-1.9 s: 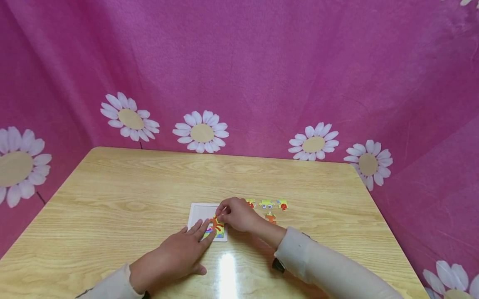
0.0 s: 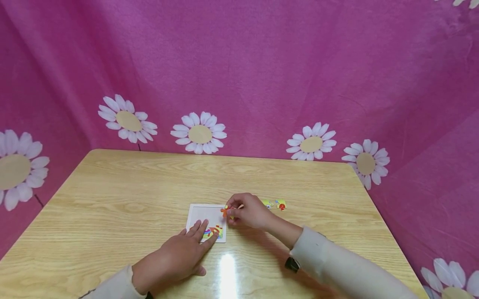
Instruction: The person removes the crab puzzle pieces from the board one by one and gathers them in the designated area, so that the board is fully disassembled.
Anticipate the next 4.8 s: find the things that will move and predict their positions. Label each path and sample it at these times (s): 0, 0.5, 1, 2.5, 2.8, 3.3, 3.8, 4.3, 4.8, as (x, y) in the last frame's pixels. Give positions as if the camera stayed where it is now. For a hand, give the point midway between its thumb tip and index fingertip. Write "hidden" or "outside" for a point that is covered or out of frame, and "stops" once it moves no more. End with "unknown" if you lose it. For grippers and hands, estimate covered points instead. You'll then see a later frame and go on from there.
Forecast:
orange and yellow crab body side puzzle piece: (225, 211) (236, 212) (246, 214) (280, 214) (283, 215) stops
right hand: (229, 210) (240, 210) (249, 211) (280, 209) (284, 210) (285, 213) (283, 212) stops

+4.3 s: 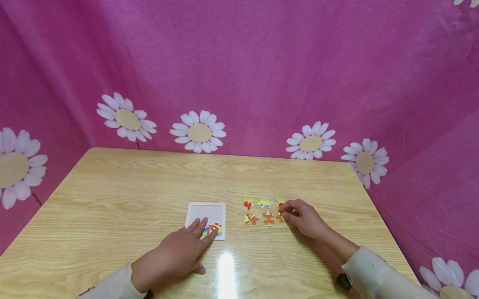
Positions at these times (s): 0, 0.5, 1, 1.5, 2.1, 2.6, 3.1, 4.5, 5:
left hand: (215, 248) (215, 248) (201, 251) (196, 255) unknown
right hand: (283, 211) (282, 208) (283, 206) (278, 204) (258, 206) (238, 210) (216, 216) (202, 226) (203, 226)

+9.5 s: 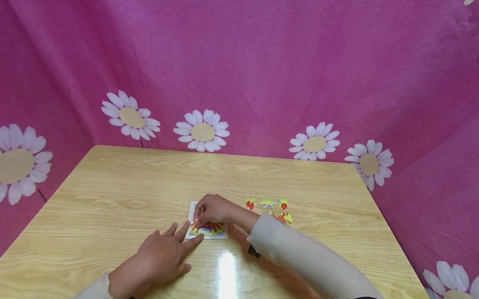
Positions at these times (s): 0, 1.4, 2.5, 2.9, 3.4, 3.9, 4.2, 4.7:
striped crab legs corner puzzle piece: (196, 227) (213, 215) (239, 224) (249, 229) (255, 237) stops
right hand: (201, 221) (217, 209) (242, 216) (251, 220) (256, 228) (257, 231) (256, 230) (251, 229)

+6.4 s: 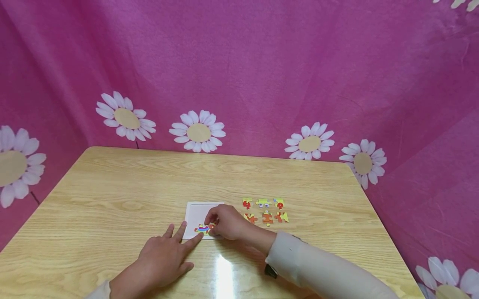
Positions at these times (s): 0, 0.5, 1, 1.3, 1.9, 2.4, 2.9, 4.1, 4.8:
rainbow-striped puzzle piece: (203, 229) (203, 229) (203, 229) (202, 229) (203, 228) (184, 225) (156, 211) stops
right hand: (213, 227) (214, 227) (214, 225) (214, 225) (215, 225) (217, 227) (215, 227) (177, 207) (165, 207)

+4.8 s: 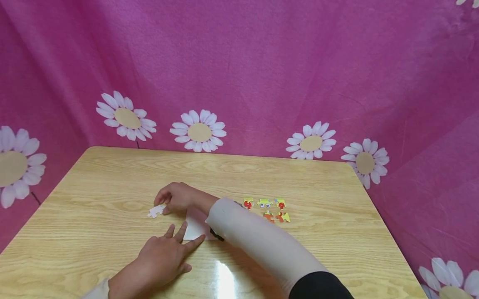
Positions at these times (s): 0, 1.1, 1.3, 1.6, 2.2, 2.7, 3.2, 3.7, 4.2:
rainbow-striped puzzle piece: (156, 210) (161, 203) (168, 201) (180, 199) (199, 201) (222, 206) (242, 213) (262, 224) (271, 235)
right hand: (166, 207) (169, 196) (175, 194) (186, 192) (204, 195) (225, 200) (244, 207) (264, 217) (273, 226)

